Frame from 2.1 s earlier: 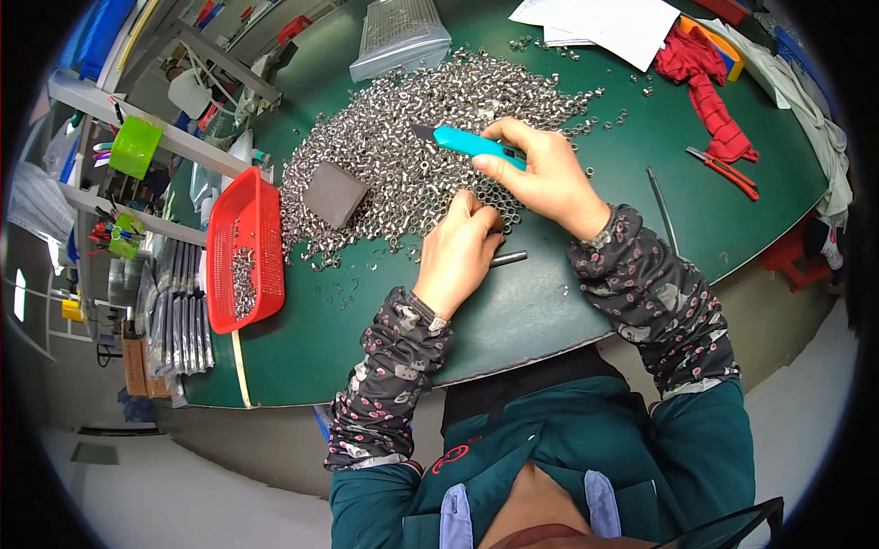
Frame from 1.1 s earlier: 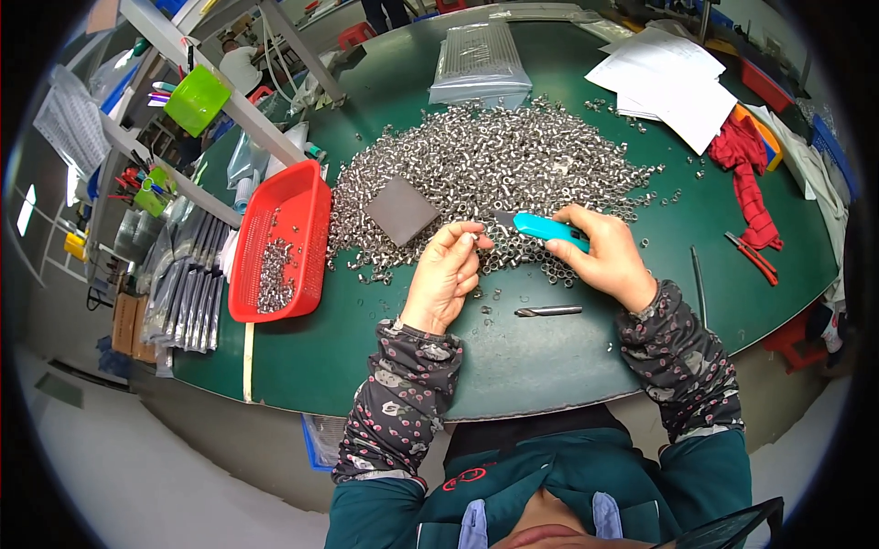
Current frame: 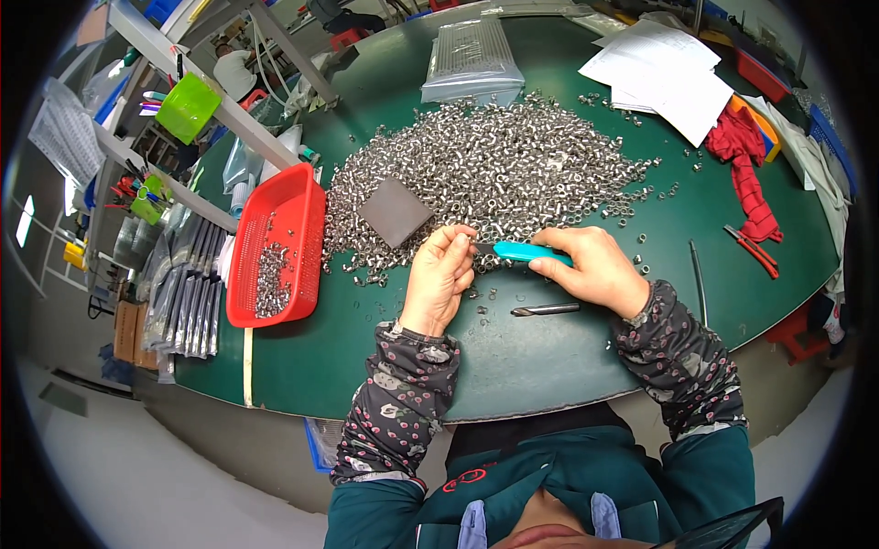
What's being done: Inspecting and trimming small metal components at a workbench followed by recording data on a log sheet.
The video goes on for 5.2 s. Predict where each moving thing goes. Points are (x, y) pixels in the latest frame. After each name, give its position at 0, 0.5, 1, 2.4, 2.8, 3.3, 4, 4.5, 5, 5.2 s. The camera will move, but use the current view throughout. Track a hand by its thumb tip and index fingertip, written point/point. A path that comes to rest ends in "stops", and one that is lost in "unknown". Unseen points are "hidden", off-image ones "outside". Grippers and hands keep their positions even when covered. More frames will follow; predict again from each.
small metal ring: (472, 235) (472, 237) (471, 240) (473, 257) (480, 271) (479, 263) (465, 234) (467, 235) stops
left hand: (461, 235)/(470, 232) (458, 233)/(470, 234) (457, 232)/(469, 237) (468, 244)/(470, 259) (479, 258)/(474, 276) (480, 255)/(480, 267) (459, 237)/(462, 229) stops
right hand: (535, 265)/(537, 250) (535, 266)/(537, 244) (537, 264)/(542, 241) (547, 270)/(546, 242) (553, 273)/(546, 245) (558, 259)/(550, 240) (535, 267)/(538, 248) stops

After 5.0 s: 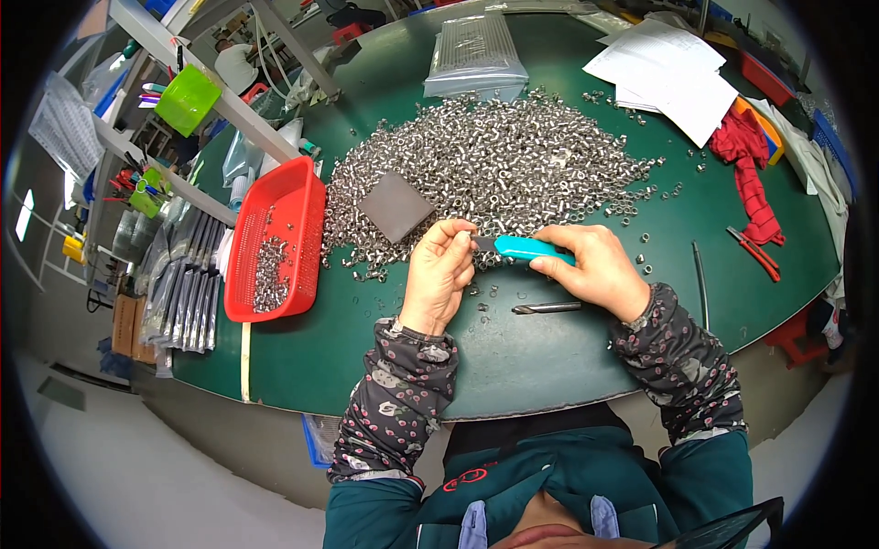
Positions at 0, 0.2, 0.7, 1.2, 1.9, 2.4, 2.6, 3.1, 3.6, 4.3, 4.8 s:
teal utility knife: (537, 250) (539, 247) (538, 244) (558, 215) (542, 246) (543, 240) (544, 238) (546, 232) (541, 246) (538, 251) (555, 221)
left hand: (464, 235)/(467, 227) (463, 235)/(469, 227) (464, 238)/(473, 230) (470, 233)/(481, 238) (461, 234)/(471, 232) (456, 229)/(469, 232) (457, 230)/(472, 231) (456, 229)/(467, 230) (463, 232)/(470, 236) (466, 232)/(469, 234) (458, 230)/(462, 236)
right hand: (536, 264)/(539, 245) (540, 263)/(542, 241) (546, 260)/(551, 237) (560, 235)/(567, 212) (543, 262)/(546, 240) unknown

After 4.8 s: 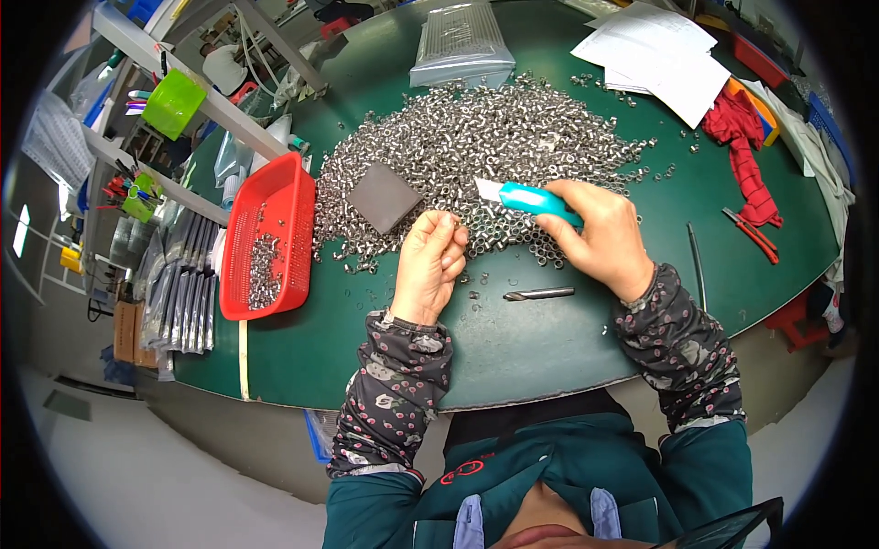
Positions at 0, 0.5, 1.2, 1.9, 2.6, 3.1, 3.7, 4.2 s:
teal utility knife: (543, 203) (544, 186) (544, 189) (527, 232) stops
left hand: (445, 217)/(449, 222) (528, 264)/(524, 253) (531, 254)/(524, 249) (443, 213)/(454, 214) (444, 214)/(457, 217) (446, 214)/(457, 220) (443, 212)/(458, 222) (447, 212)/(459, 233)
right hand: (545, 217)/(552, 195) (546, 201)/(556, 182) (542, 205)/(552, 186) (528, 246)/(532, 228) (527, 248)/(532, 228) (531, 248)/(534, 222) stops

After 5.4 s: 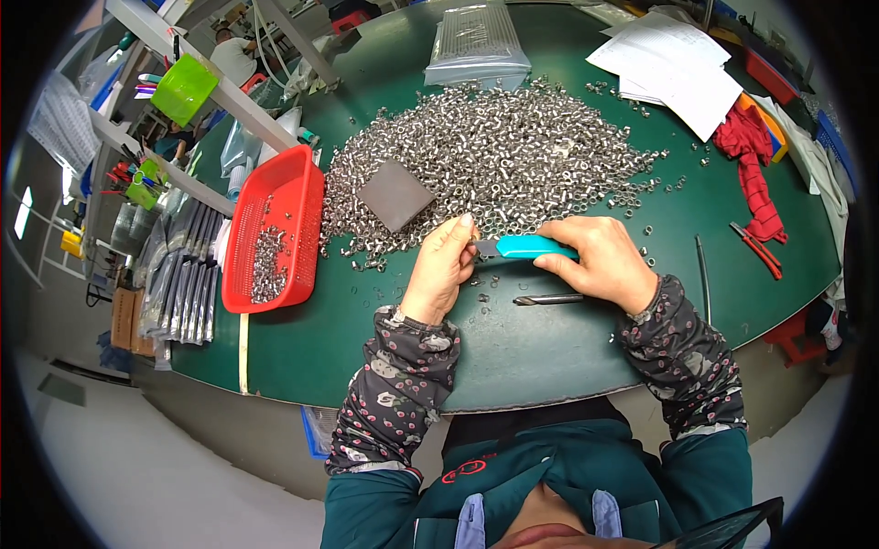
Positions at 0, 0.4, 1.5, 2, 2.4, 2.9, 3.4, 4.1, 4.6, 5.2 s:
teal utility knife: (537, 248) (535, 246) (541, 240) (540, 241) (539, 244) (538, 243) (539, 239) (539, 241) (544, 228) (569, 198)
small metal ring: (472, 233) (475, 237) (484, 245) (469, 223) (474, 226) (474, 227) (475, 226) (472, 228) (494, 230) (469, 215)
left hand: (463, 216)/(473, 240) (468, 222)/(471, 246) (482, 233)/(483, 256) (455, 218)/(465, 216) (458, 219)/(466, 220) (460, 219)/(469, 221) (461, 219)/(472, 223) (457, 215)/(471, 224) (486, 227)/(497, 238) (457, 214)/(470, 209)
right hand: (542, 261)/(547, 241) (547, 262)/(550, 234) (563, 252)/(556, 224) (541, 257)/(543, 234) (538, 259)/(541, 240) (540, 258)/(542, 235) (543, 255)/(549, 231) (542, 258)/(546, 234) (527, 258)/(544, 223) (569, 220)/(573, 193)

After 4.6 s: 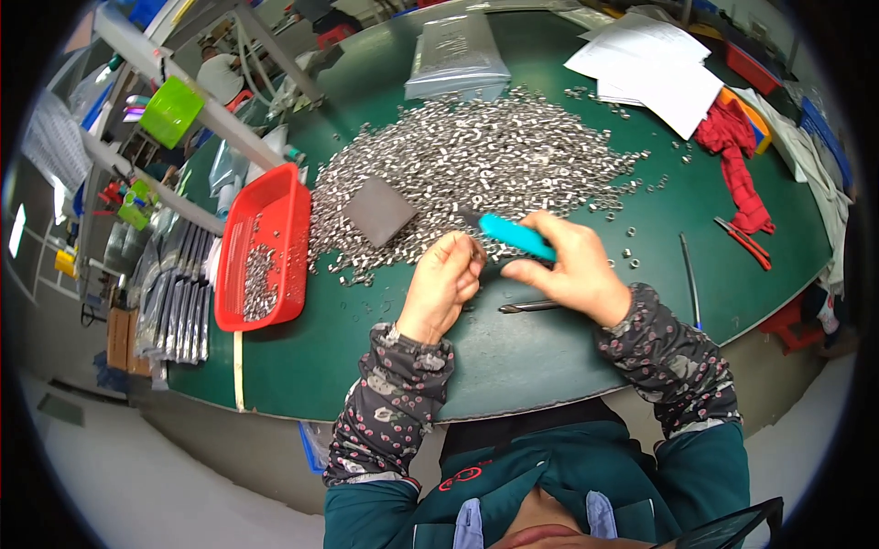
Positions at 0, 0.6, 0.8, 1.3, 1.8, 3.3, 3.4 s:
teal utility knife: (522, 239) (545, 207) (536, 228) (529, 238) (527, 243) (547, 255) (547, 255)
small metal ring: (474, 243) (449, 229) (450, 227) (445, 231) (449, 231) hidden hidden
left hand: (466, 241)/(477, 251) (437, 229)/(450, 224) (441, 228)/(454, 218) (435, 228)/(449, 222) (441, 230)/(453, 227) (407, 226)/(420, 238) (402, 223)/(418, 240)
right hand: (507, 269)/(523, 234) (548, 229)/(551, 203) (543, 245)/(543, 221) (533, 258)/(535, 232) (532, 262)/(536, 238) (666, 249)/(673, 226) (699, 249)/(708, 230)

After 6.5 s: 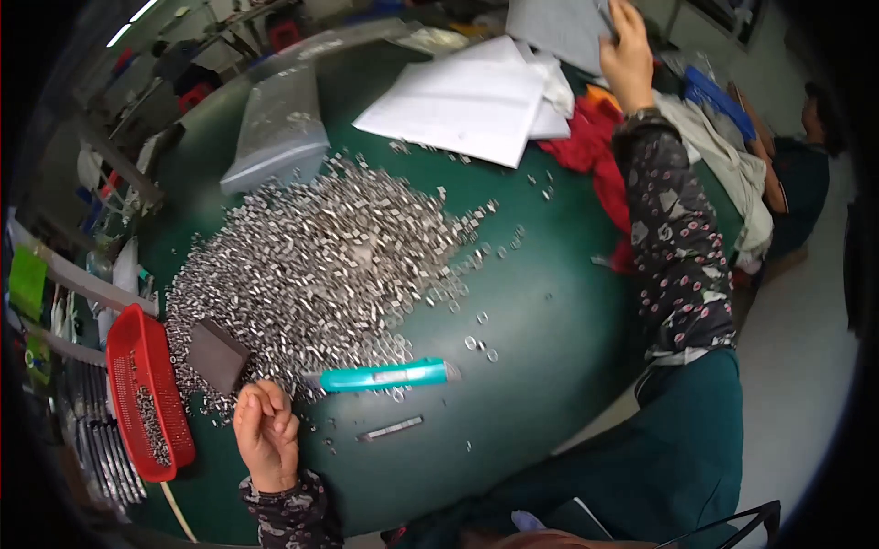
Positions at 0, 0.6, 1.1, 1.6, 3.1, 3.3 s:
ballpoint pen with blue cap: (608, 23) (758, 300) (707, 301) (781, 420) (719, 330) (684, 325)
printed log sheet: (556, 27) (664, 207) (613, 324) (607, 329) (585, 327) (585, 327)
left hand: (247, 393)/(260, 412) (264, 418)/(276, 441) (585, 447)/(598, 419) (601, 435)/(608, 423) (594, 432)/(594, 427) (594, 434)/(594, 427)
right hand: (608, 35)/(614, 1) (755, 279)/(749, 249) (694, 291)/(687, 270) (777, 425)/(795, 402) (710, 322)/(703, 282) (696, 302)/(646, 300)

